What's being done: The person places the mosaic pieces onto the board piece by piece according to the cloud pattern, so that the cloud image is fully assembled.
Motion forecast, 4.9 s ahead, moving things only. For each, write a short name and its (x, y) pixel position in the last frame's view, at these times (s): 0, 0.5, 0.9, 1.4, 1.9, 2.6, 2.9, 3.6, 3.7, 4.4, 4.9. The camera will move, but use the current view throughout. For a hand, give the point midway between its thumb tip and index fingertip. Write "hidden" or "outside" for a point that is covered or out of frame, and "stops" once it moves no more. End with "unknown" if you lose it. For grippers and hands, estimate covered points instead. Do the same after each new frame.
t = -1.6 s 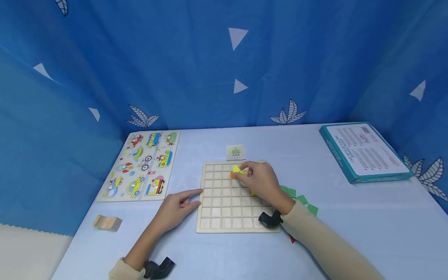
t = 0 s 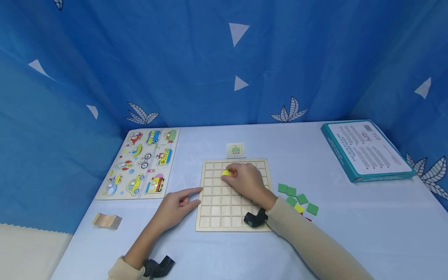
right hand: (223, 175) (222, 174) (223, 175) (229, 163) (289, 193) (300, 214) (299, 214) (301, 212) (301, 212) (301, 215) (301, 216)

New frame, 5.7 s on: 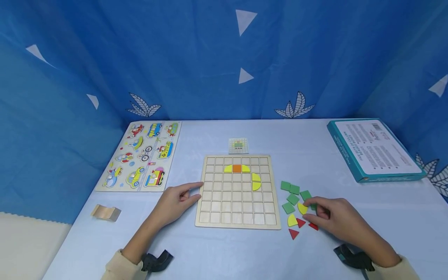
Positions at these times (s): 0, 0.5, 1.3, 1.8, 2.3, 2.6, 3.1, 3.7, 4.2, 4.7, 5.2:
yellow quarter-circle piece: (302, 208) (299, 208) (248, 186) (230, 177) (221, 178) stops
right hand: (305, 215) (302, 214) (249, 192) (230, 182) (220, 182) (219, 182) (218, 183) (217, 180) (218, 179) (217, 178) (220, 170)

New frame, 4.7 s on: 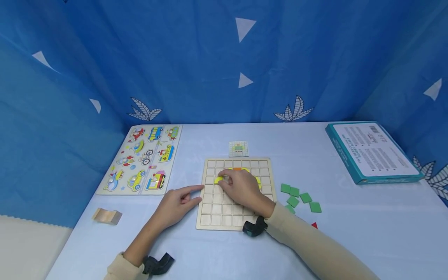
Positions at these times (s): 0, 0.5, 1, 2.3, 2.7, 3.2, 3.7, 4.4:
yellow quarter-circle piece: (290, 225) (290, 225) (290, 225) (292, 222) (291, 224) (295, 225) (300, 219) (300, 220)
right hand: (218, 180) (221, 172) (256, 162) (294, 223) (289, 227) (294, 229) (299, 221) (298, 226)

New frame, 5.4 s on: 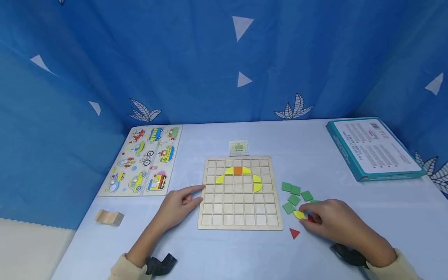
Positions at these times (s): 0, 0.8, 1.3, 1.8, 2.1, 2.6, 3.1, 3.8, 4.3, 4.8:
yellow quarter-circle piece: (299, 215) (261, 197) (239, 191) (223, 188) (219, 187) stops
right hand: (301, 221) (263, 203) (240, 197) (223, 192) (219, 190) (218, 190) (219, 191) (220, 191) (230, 173) (283, 178)

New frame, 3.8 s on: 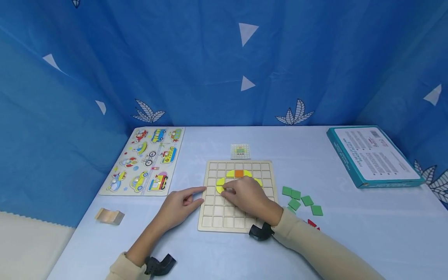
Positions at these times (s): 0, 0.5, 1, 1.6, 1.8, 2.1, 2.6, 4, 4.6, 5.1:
green square piece: (286, 191) (286, 191) (286, 191) (286, 191) (287, 191) (286, 191) (288, 191) (262, 187) (239, 184) (231, 181)
right hand: (221, 192) (232, 175) (284, 181) (292, 194) (291, 194) (290, 195) (291, 195) (264, 192) (242, 188) (235, 187)

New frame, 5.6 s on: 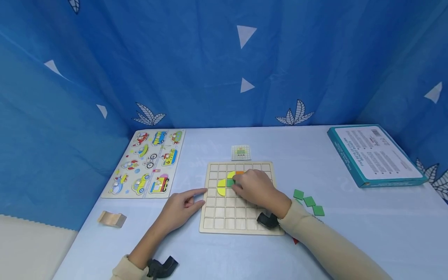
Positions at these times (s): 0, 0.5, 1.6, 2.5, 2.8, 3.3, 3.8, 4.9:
green square piece: (298, 194) (298, 194) (298, 194) (298, 194) (298, 194) (298, 193) (295, 190) (244, 183)
right hand: (236, 188) (232, 183) (288, 185) (304, 198) (304, 198) (304, 198) (299, 194) (246, 186)

